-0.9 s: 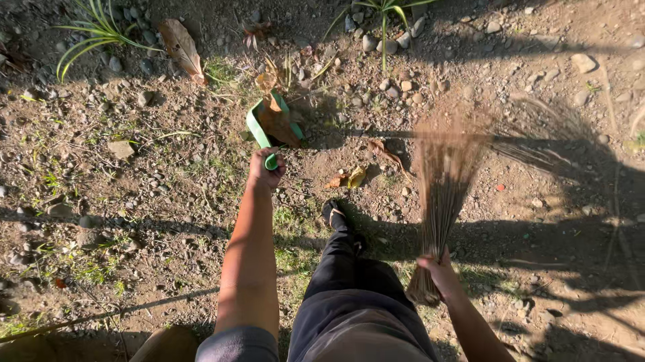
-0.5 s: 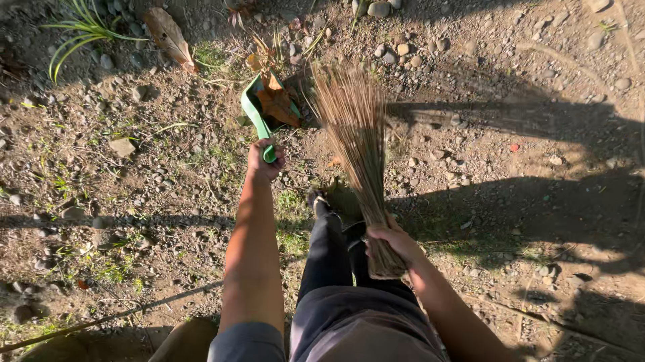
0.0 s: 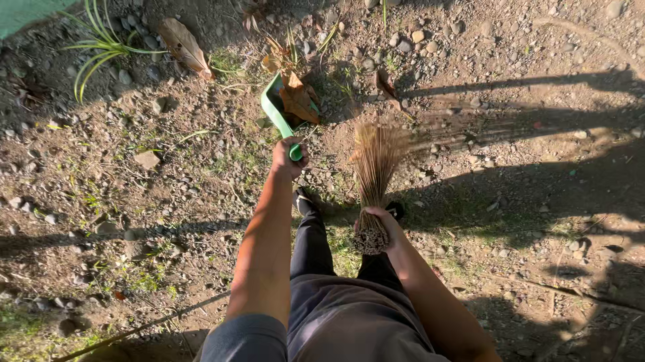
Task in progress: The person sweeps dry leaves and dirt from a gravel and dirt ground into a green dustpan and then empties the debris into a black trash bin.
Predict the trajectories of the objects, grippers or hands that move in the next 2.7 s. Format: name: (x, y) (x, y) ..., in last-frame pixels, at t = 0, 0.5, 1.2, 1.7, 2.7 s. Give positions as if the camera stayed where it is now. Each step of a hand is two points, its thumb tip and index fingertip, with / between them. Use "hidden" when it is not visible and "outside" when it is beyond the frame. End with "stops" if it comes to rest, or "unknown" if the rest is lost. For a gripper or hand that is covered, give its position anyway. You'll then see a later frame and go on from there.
green dustpan: (282, 109) (267, 100) (211, 92) (202, 89) (190, 96)
stick broom: (375, 183) (404, 145) (372, 58) (334, 93) (299, 146)
broad brown dry leaf: (298, 99) (292, 105) (228, 83) (241, 113) (241, 113)
curled brown dry leaf: (387, 88) (387, 88) (387, 88) (328, 78) (227, 59)
yellow dry leaf: (324, 108) (287, 90) (230, 81) (230, 118) hidden
small orange dry leaf: (332, 149) (304, 143) stops
left hand: (294, 138)/(298, 138) (269, 123)/(272, 125) (203, 129)/(212, 124) (205, 112)/(207, 114) (199, 119)/(202, 121)
right hand: (377, 210)/(367, 216) (380, 183)/(387, 183) (372, 125)/(384, 105) (387, 153)/(394, 127) (288, 171)/(287, 183)

